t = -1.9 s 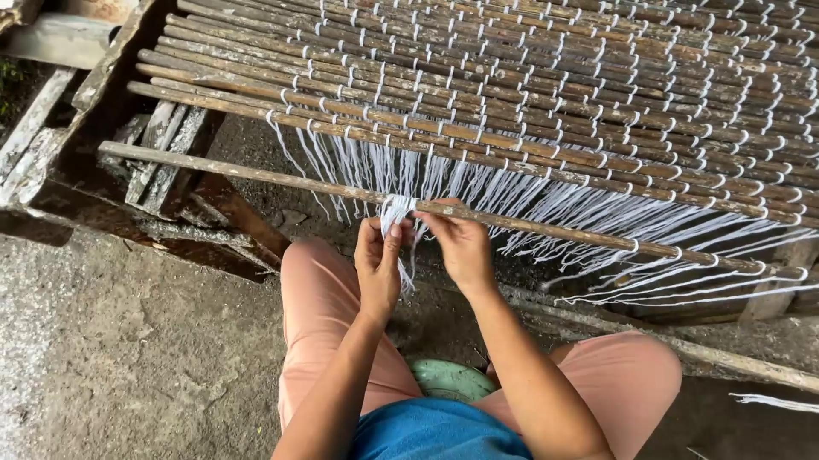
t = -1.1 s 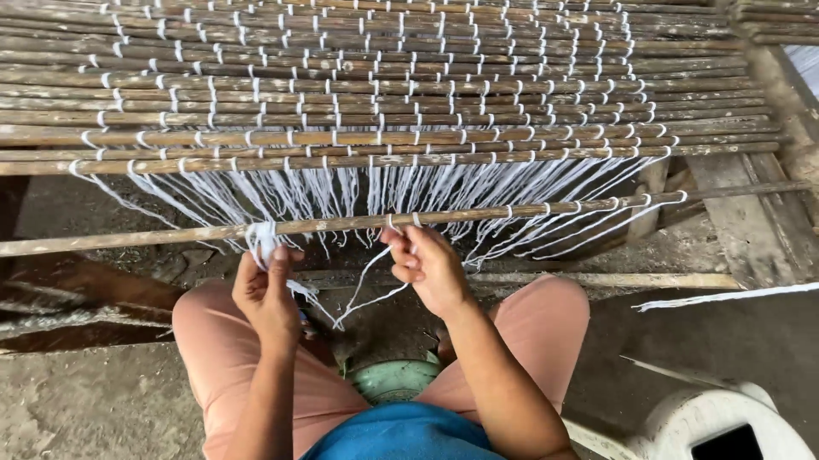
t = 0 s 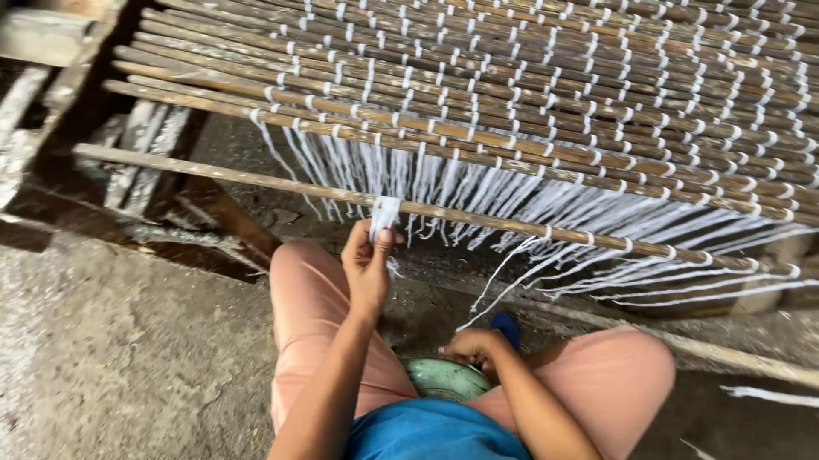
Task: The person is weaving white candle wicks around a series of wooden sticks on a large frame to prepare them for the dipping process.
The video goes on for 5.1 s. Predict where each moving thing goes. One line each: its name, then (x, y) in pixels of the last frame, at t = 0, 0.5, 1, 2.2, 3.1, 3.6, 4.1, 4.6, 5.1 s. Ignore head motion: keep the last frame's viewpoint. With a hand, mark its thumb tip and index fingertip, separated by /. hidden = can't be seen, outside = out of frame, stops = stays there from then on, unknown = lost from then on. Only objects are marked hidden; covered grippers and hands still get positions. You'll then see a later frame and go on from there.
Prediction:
bundle of white wicks: (383, 220) (382, 216) (381, 212) (360, 210) (354, 205) stops
left hand: (385, 226)/(390, 228) (380, 226)/(387, 225) (387, 222)/(392, 226) (363, 214)/(363, 221) (342, 208)/(349, 208) (343, 215)/(354, 213) (342, 212)/(352, 213) (343, 211)/(354, 215) (336, 210)/(348, 212)
right hand: (440, 354)/(453, 362) (415, 210)/(414, 207) (440, 215)/(437, 211) (422, 322)/(443, 302) (397, 201)/(396, 202) (360, 211)/(360, 201) (394, 211)/(371, 221) (425, 204)/(393, 222) (412, 338)/(431, 341)

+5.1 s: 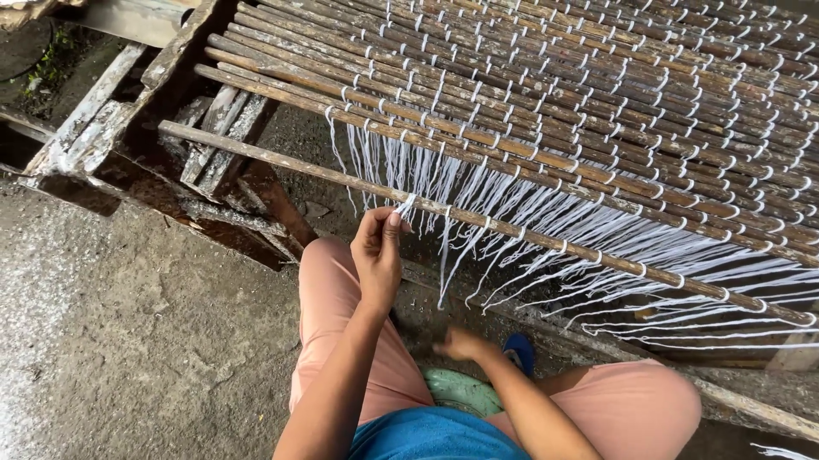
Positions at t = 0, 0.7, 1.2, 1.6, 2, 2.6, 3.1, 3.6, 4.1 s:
brown wooden stick: (505, 229) (505, 229) (505, 229) (505, 229) (505, 229) (505, 229) (505, 229) (516, 226) (540, 229)
bundle of white wicks: (404, 208) (353, 188) (353, 197) (352, 201) (331, 181) (328, 181) hidden hidden hidden
left hand: (391, 213)/(402, 217) (341, 196)/(347, 195) (344, 210)/(351, 206) (340, 216)/(348, 211) (309, 193)/(314, 189) (328, 192)/(317, 179) (332, 188)/(337, 162) (327, 193)/(339, 168) (383, 152)/(387, 102)
right hand: (434, 348)/(451, 354) (399, 220)/(381, 219) (392, 275)/(384, 284) (373, 249)/(358, 256) (370, 213)/(352, 213) (370, 281)/(373, 237) (501, 363)/(492, 337) (665, 375)/(656, 342) outside

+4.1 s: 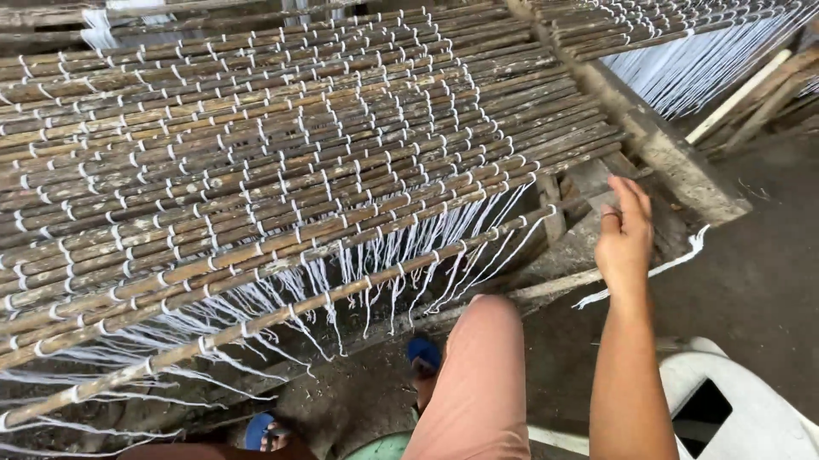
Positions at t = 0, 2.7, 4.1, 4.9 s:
brown wooden stick: (288, 312) (282, 262) stops
pale grey wooden stick: hidden (269, 272) (280, 299) (283, 300)
bundle of white wicks: hidden outside (276, 331) (271, 330)
left hand: (47, 373)/(11, 318) (86, 379)/(130, 359) (286, 341)/(283, 329) (279, 343)/(294, 343)
right hand: (611, 210)/(614, 179) (489, 184)/(470, 163) (423, 257)/(443, 239) (276, 337)/(274, 334)

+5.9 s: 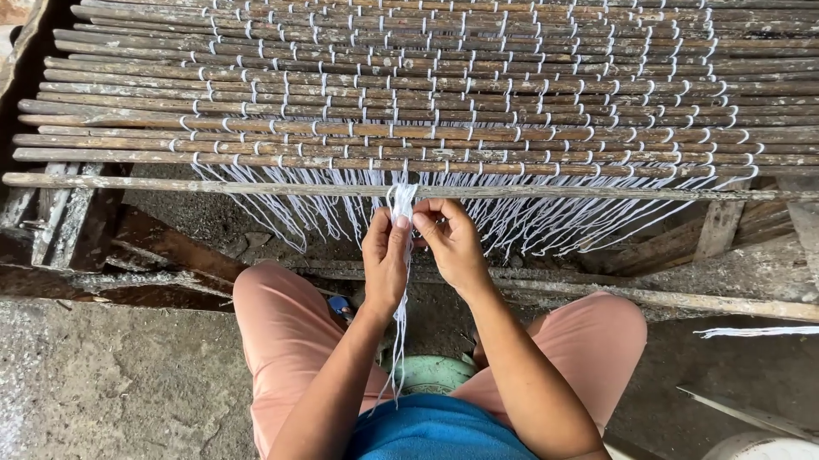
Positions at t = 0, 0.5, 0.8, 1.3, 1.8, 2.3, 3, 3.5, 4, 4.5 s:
bundle of white wicks: (402, 211) (385, 201) (373, 201) (392, 210) (395, 212) (395, 208) (361, 203) (363, 210) (365, 208) (355, 206)
left hand: (396, 218)/(407, 229) (370, 205)/(384, 210) (361, 204)/(374, 214) (398, 212)/(397, 213) (402, 219)/(409, 215) (404, 214)/(410, 221) (363, 204)/(376, 210) (399, 205)/(394, 215) (394, 221)/(383, 210) (374, 212)/(378, 215)
right hand: (411, 215)/(409, 211) (430, 208)/(424, 208) (434, 209)/(427, 205) (415, 219)/(410, 199) (414, 221)/(423, 213) (404, 222)/(413, 212) (441, 210)/(444, 206) (429, 214)/(434, 211) (412, 212)/(403, 215) (544, 206)/(524, 217)

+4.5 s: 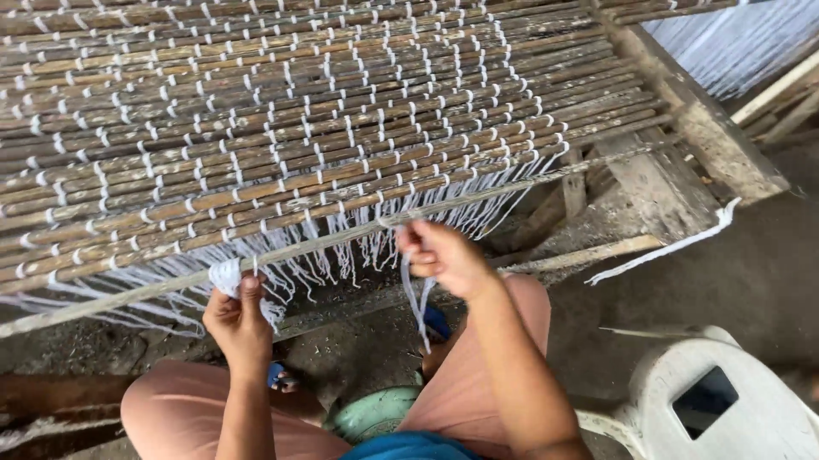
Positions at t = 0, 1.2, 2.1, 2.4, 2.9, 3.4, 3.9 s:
left hand: (250, 279)/(259, 280) (264, 276)/(271, 278) (247, 286)/(261, 288) (235, 286)/(249, 284) (235, 289)/(249, 284) (254, 276)/(247, 277) (215, 282)/(224, 282)
right hand: (414, 223)/(400, 239) (501, 217)/(481, 235) (247, 283)/(252, 277) (267, 263)/(266, 263) (270, 275)/(261, 272) (254, 278)/(253, 276) (269, 262)/(269, 258)

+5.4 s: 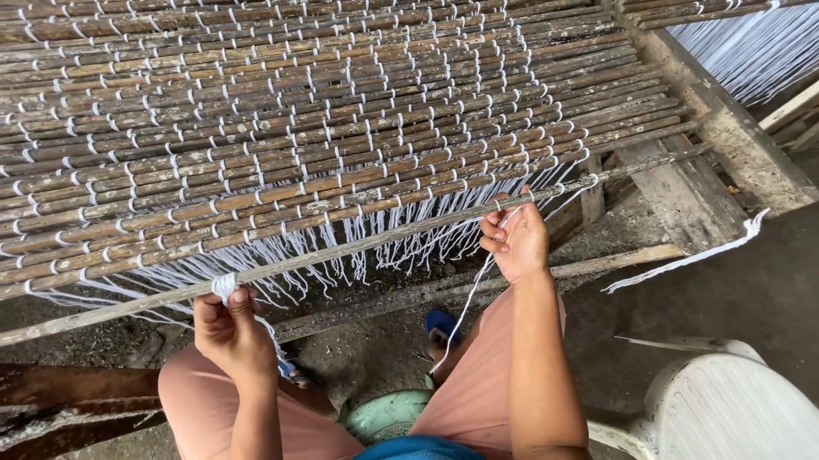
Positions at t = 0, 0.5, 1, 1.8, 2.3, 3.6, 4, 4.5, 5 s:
bundle of white wicks: (227, 290) (236, 284) (239, 285) (226, 294) (229, 294) (203, 295) stops
left hand: (236, 293)/(237, 309) (246, 286)/(250, 289) (241, 303)/(254, 295) (235, 298)/(248, 297) (240, 303)/(245, 300) (221, 295)/(233, 297) (221, 291)/(234, 295) (224, 293)/(231, 294) (226, 295)/(241, 299)
right hand: (518, 204)/(500, 212) (409, 290)/(409, 304) (249, 289)/(248, 279) (282, 283)/(279, 263) (248, 284)/(245, 279) (305, 262)/(294, 257) (411, 231)/(398, 247) (461, 210)/(434, 235) (417, 262)/(410, 287)

